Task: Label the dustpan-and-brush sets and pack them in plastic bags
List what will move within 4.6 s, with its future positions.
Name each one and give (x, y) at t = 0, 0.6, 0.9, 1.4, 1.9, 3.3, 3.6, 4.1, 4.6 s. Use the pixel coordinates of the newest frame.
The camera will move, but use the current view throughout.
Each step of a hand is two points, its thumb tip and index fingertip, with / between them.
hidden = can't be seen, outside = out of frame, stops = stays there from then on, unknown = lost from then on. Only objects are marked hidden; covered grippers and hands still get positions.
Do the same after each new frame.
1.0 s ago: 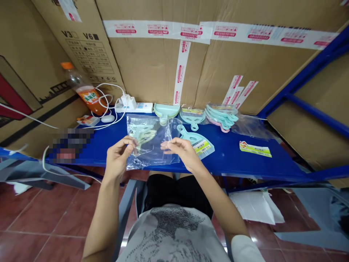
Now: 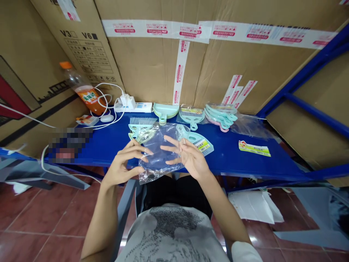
clear plastic bag: (159, 152) (147, 141) (154, 140) (153, 145) (153, 142) (168, 154) (175, 151) (178, 158) (176, 153)
labelled blue dustpan-and-brush set: (198, 143) (198, 143) (198, 143) (198, 143) (200, 142) (198, 159) (195, 159) (191, 159) (186, 151)
left hand: (147, 169)/(148, 162) (129, 153)/(129, 154) (133, 147)/(131, 149) (133, 145)/(131, 149) (132, 145)/(130, 148) (154, 149)/(155, 156) (164, 149)/(160, 148) (165, 147)/(167, 145) (158, 144)/(160, 142)
right hand: (179, 144)/(184, 149) (206, 151)/(217, 141) (180, 165)/(204, 134) (208, 142)/(213, 134) (215, 137)/(217, 140) (210, 143)/(210, 146) (208, 142)/(208, 145) (203, 141)/(204, 144) (197, 156)/(193, 150)

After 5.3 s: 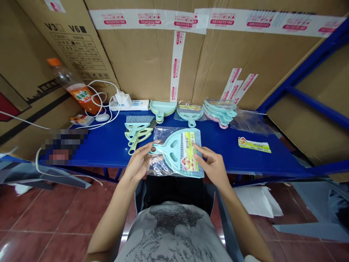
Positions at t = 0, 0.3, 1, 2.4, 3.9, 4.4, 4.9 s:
clear plastic bag: (174, 153) (174, 153) (184, 155) (198, 111) (191, 110) stops
labelled blue dustpan-and-brush set: (181, 151) (181, 152) (178, 153) (198, 111) (191, 109) stops
left hand: (154, 144)/(157, 142) (154, 143)/(157, 141) (150, 142)/(154, 141) (171, 152)/(174, 152) (195, 123)/(196, 126) (170, 113)/(168, 110) (161, 112)/(161, 112)
right hand: (195, 154)/(192, 144) (202, 146)/(199, 141) (207, 150)/(203, 151) (200, 99)/(197, 98) (198, 116)/(191, 115) (203, 117)/(193, 112) (203, 115)/(196, 116)

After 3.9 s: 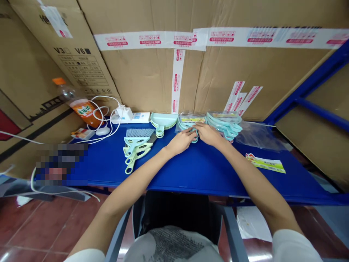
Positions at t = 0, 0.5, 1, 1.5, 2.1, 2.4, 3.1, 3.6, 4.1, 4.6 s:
light blue dustpan: (164, 120) (165, 120) (166, 120) (166, 103) (183, 165) (183, 165) (183, 165) (183, 165) (185, 171) (185, 141)
light blue hand brush: (137, 138) (137, 138) (137, 138) (137, 138) (140, 140) (134, 138) (148, 138) (182, 163) (183, 166) (184, 140)
left hand: (195, 138)/(197, 140) (169, 127)/(167, 124) (160, 125)/(160, 125) (154, 115)/(156, 115) (142, 149)/(139, 142) (122, 145)/(120, 146) (120, 150)/(123, 145) (162, 159)/(167, 158) (163, 158)/(162, 151) (181, 124)/(181, 116)
right hand: (199, 130)/(191, 128) (204, 131)/(194, 125) (204, 129)/(197, 129) (211, 121)/(204, 119) (202, 130)/(194, 131) (195, 136)/(192, 131) (192, 139)/(192, 140) (188, 141)/(187, 142) (175, 164)/(173, 148) (190, 132)/(195, 134)

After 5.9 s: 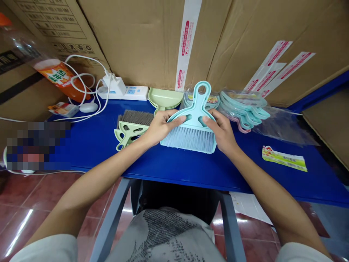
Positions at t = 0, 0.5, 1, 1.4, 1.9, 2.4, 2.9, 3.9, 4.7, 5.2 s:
light blue dustpan: (192, 127) (200, 143) (194, 133) (194, 133) (193, 135) (183, 156) (175, 152) (184, 157) (173, 152) (173, 153)
light blue hand brush: (192, 124) (198, 142) (195, 132) (194, 131) (191, 134) (180, 154) (175, 152) (185, 157) (172, 151) (173, 152)
light green dustpan: (165, 98) (165, 98) (165, 98) (165, 98) (165, 98) (165, 98) (165, 98) (163, 99) (164, 99) (176, 94)
left hand: (190, 117)/(185, 123) (198, 132)/(188, 137) (196, 125)/(188, 127) (194, 123)/(187, 128) (194, 131)/(190, 120) (187, 144)/(193, 131) (167, 115)/(161, 115) (162, 104)/(161, 104) (160, 97)/(159, 101) (192, 131)/(187, 131)
right hand: (201, 116)/(204, 121) (210, 113)/(212, 119) (199, 122)/(204, 121) (198, 122)/(203, 122) (195, 126)/(200, 118) (196, 125)/(193, 122) (203, 172)/(202, 164) (223, 163)/(214, 157) (172, 123)/(178, 110) (186, 113)/(188, 109)

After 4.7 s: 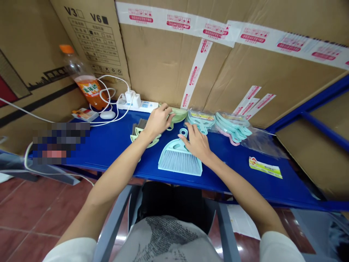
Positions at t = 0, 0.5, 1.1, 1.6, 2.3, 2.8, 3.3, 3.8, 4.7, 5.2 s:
light blue dustpan: (181, 156) (189, 158) stops
light blue hand brush: (181, 155) (190, 157) stops
light green dustpan: (177, 114) (190, 113) (210, 107) (209, 112) (218, 158) (199, 157) (201, 146) (199, 132) (205, 144) (213, 143)
green brush with grey bristles: (140, 130) (140, 130) (142, 133) (138, 121) (192, 150) (192, 156) (198, 146) (196, 130) (201, 142) (210, 142)
left hand: (173, 112)/(171, 116) (198, 140)/(193, 140) (139, 151)/(138, 145) (131, 121)/(130, 120) (219, 124)/(211, 122) (205, 129)/(200, 122) (201, 142)/(199, 137) (196, 127)/(196, 124) (201, 138)/(200, 135) unknown
right hand: (180, 133)/(185, 124) (195, 126)/(195, 124) (224, 115)/(225, 114) (225, 115)/(224, 117) (209, 125)/(210, 128) (204, 126)/(201, 130) (211, 120)/(208, 118) (206, 123)/(201, 126) (209, 120)/(206, 123) (216, 122)/(218, 123)

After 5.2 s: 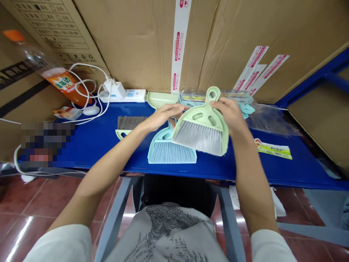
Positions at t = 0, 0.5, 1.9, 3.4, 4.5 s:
light green dustpan: (203, 128) (222, 152) (216, 147) stops
green brush with grey bristles: (202, 127) (221, 150) (215, 145) stops
right hand: (208, 102)/(211, 103) (212, 127)/(214, 124) (213, 119)/(211, 117) (219, 109)/(214, 108) (222, 106)/(223, 116)

